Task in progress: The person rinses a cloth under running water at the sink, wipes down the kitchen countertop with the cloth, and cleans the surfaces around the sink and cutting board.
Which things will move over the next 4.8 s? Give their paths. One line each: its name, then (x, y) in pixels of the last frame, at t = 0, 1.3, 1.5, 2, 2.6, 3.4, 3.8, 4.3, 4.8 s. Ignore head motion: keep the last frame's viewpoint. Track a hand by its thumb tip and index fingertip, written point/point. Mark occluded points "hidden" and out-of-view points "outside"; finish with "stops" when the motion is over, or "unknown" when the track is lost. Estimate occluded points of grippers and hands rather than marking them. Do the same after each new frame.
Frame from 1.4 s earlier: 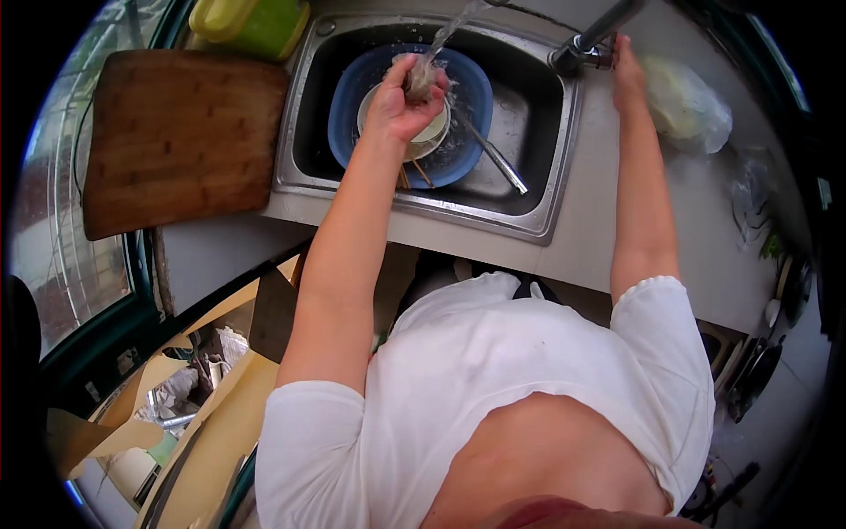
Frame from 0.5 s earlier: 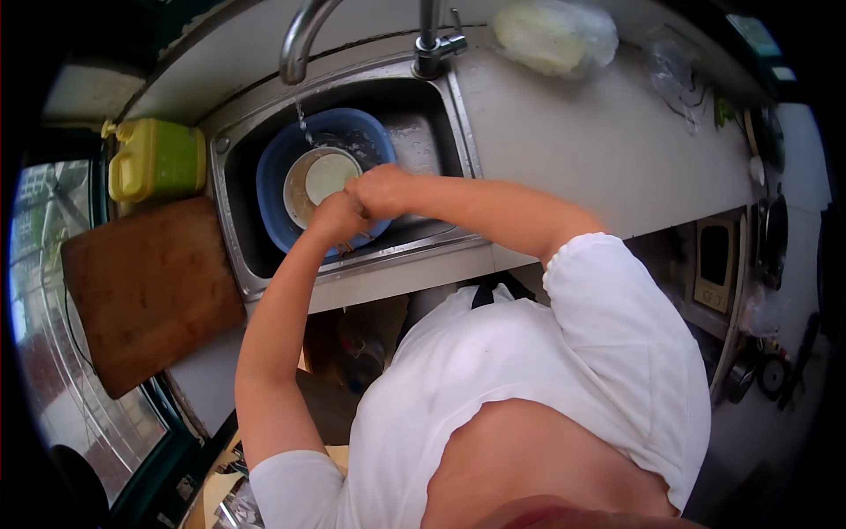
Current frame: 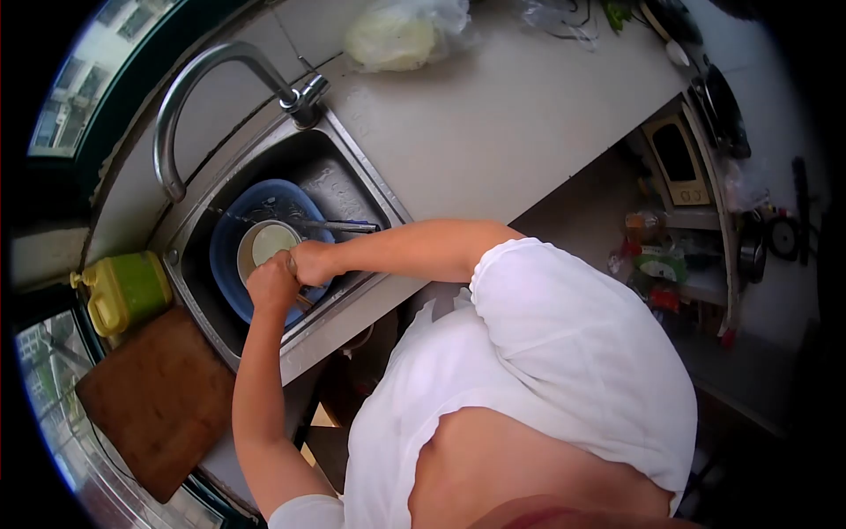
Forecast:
beige dishcloth: (291, 264) (542, 176) (636, 170) (688, 195) (676, 95) (658, 50) (651, 75) (678, 84) (631, 79)
left hand: (291, 269)/(286, 266) (529, 188)/(521, 175) (608, 176)/(607, 165) (682, 172)/(675, 172) (673, 74)/(664, 59) (643, 82)/(635, 89) (650, 81)/(642, 90) (647, 94)/(642, 105) (646, 113)/(640, 118)
right hand: (300, 279)/(298, 275) (566, 166)/(562, 168) (663, 174)/(661, 178) (702, 181)/(698, 185) (696, 87)/(697, 83) (636, 31)/(640, 27) (645, 85)/(640, 70) (669, 81)/(675, 77) (635, 97)/(626, 85)

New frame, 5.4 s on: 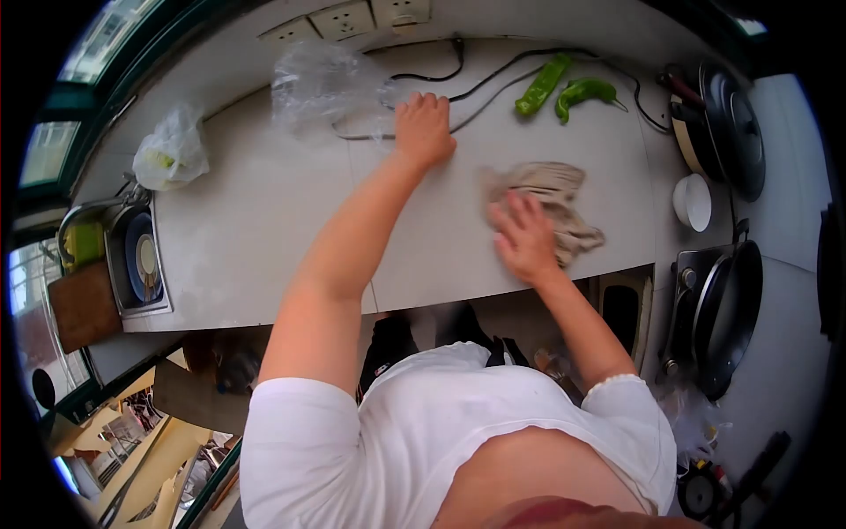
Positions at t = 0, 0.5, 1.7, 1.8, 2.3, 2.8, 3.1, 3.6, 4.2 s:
beige dishcloth: (546, 205) (547, 108) (571, 132) (533, 159) (381, 141) (328, 209) (351, 234) (268, 108) (254, 276)
crumpled clear plastic bag: (326, 87) (323, 80) (325, 92) (325, 90) (321, 87) (313, 106) stops
black and gray power cords: (460, 110) (455, 71) (462, 99) (461, 94) (463, 80) (439, 119) stops
straight green pepper: (541, 86) (581, 60) (587, 75) stops
curved green pepper: (584, 93) (584, 93) (622, 109) (607, 100) stops
left hand: (442, 133)/(441, 112) (431, 86)/(432, 84) (442, 119)/(437, 110) (442, 119)/(435, 111) (439, 101)/(439, 99) (412, 225)/(420, 205) (304, 314)/(303, 299) (213, 353)/(212, 348) (232, 344)/(230, 330)
right hand: (505, 232)/(501, 202) (504, 80)/(518, 67) (528, 153)/(534, 130) (477, 210)/(478, 181) (336, 160)/(332, 136) (369, 284)/(343, 271) (370, 311)/(348, 300) (241, 125)/(251, 100) (276, 334)/(261, 312)

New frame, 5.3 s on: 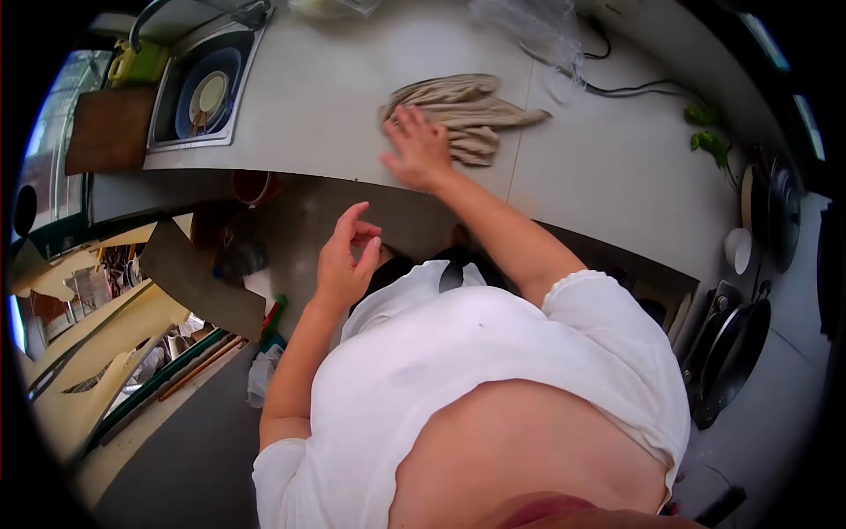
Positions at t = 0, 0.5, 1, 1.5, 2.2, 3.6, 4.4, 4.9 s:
beige dishcloth: (453, 116) (364, 133) (250, 151) (170, 157) (162, 156) (416, 50) (437, 25) (331, 7)
cabbage in a plastic bag: (330, 7) (330, 7) (330, 7) (330, 7) (330, 7) (330, 7) (255, 24) (190, 49)
left hand: (376, 241)/(366, 206) (322, 256)/(312, 231) (243, 253)/(238, 235) (210, 272)/(206, 260) (198, 250)/(194, 240) (341, 0)/outside outside (143, 32)/(155, 20)
right hand: (388, 154)/(394, 121) (336, 188)/(315, 171) (252, 194)/(229, 176) (155, 175)/(153, 155) (162, 190)/(153, 173) (394, 71)/(407, 40) (391, 5)/outside (269, 45)/(272, 24)

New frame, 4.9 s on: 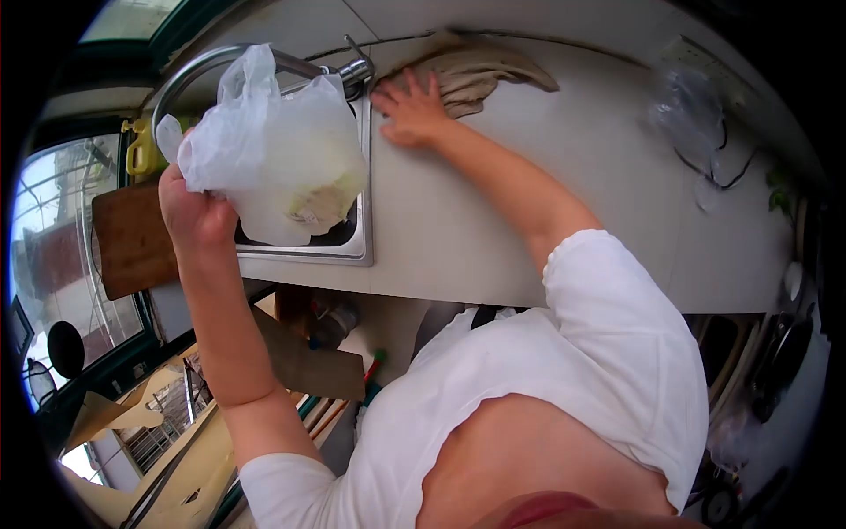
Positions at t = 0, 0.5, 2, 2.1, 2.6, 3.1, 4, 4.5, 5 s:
beige dishcloth: (465, 77) (458, 196) (397, 200) (394, 257) (377, 191) (365, 225) (277, 256) (328, 55) (241, 88)
cabbage in a plastic bag: (291, 159) (437, 50) (539, 57) stops
left hand: (189, 144)/(207, 120) outside (304, 351)/(304, 340) (310, 366)/(310, 357) (301, 375)/(300, 367) (287, 367)/(289, 362) (234, 493)/(240, 499) (178, 422)/(191, 428) (164, 393)/(168, 392)
right hand: (387, 128)/(379, 95) (477, 277)/(468, 268) (393, 223)/(385, 210) (396, 271)/(390, 262) (351, 195)/(348, 177) (360, 223)/(356, 209) (282, 259)/(275, 249) (321, 62)/(335, 40) (233, 100)/(236, 92)

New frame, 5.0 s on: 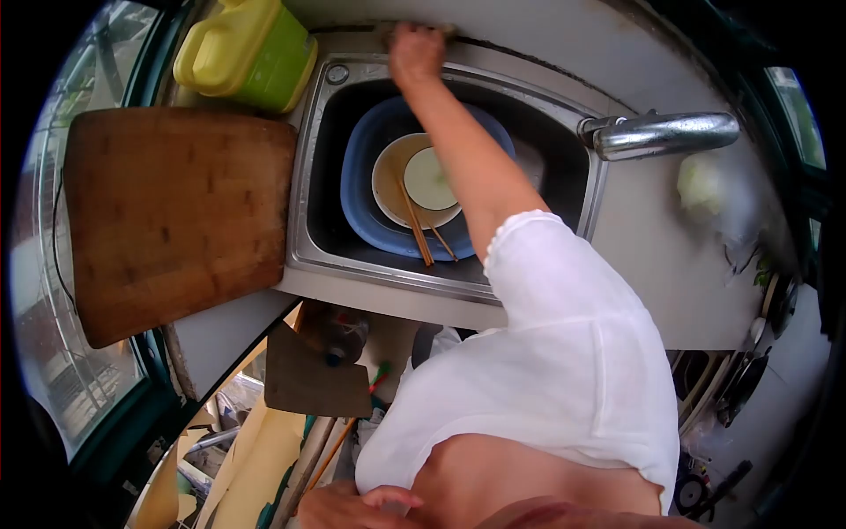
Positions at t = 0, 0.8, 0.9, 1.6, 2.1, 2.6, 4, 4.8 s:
beige dishcloth: (418, 33) (477, 44) (454, 38) (294, 40) (365, 61) (536, 109) (299, 138) (247, 285)
wooden cutting board: (178, 216) (178, 216) (178, 216) (178, 216) (178, 216) (178, 216) (155, 338) (226, 433)
green and yellow detergent jug: (247, 56) (247, 56) (247, 56) (197, 47) (243, 44) (262, 48) (257, 90) (257, 90)
left hand: outside (195, 83)/(162, 53) (204, 41)/(171, 22) unknown
right hand: (394, 41)/(405, 33) (461, 55)/(462, 41) (443, 51)/(443, 39) (295, 69)/(281, 64) (369, 85)/(361, 84) (538, 122)/(522, 119) (306, 137)/(309, 112) (268, 298)/(258, 288)

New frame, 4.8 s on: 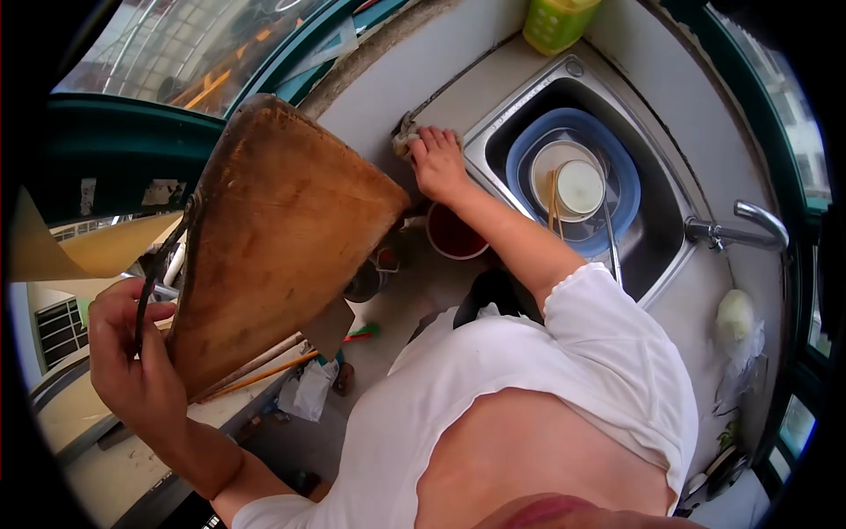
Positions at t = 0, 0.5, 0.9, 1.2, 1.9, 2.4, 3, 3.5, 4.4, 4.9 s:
beige dishcloth: (410, 136) (479, 74) (447, 125) (442, 206) (511, 113) (543, 264) (609, 141) (661, 144) (611, 320) (471, 215)
wooden cutting board: (278, 238) (275, 258) (290, 252) (291, 206) (311, 153) (384, 75) (440, 27) (419, 34) stops
left hand: (140, 317)/(139, 299) (144, 336)/(143, 322) (146, 320)/(152, 311) (118, 248)/(122, 241) (133, 157)/(140, 153) (253, 5)/outside outside outside (305, 118)/(308, 65) (327, 322)/(330, 295)
right hand: (418, 161)/(417, 146) (489, 81)/(477, 68) (445, 141)/(442, 126) (453, 208)/(443, 191) (511, 130)/(509, 115) (553, 267)/(541, 257) (619, 149)/(610, 138) (645, 151)/(643, 147) (608, 328)/(616, 323) (486, 222)/(487, 202)

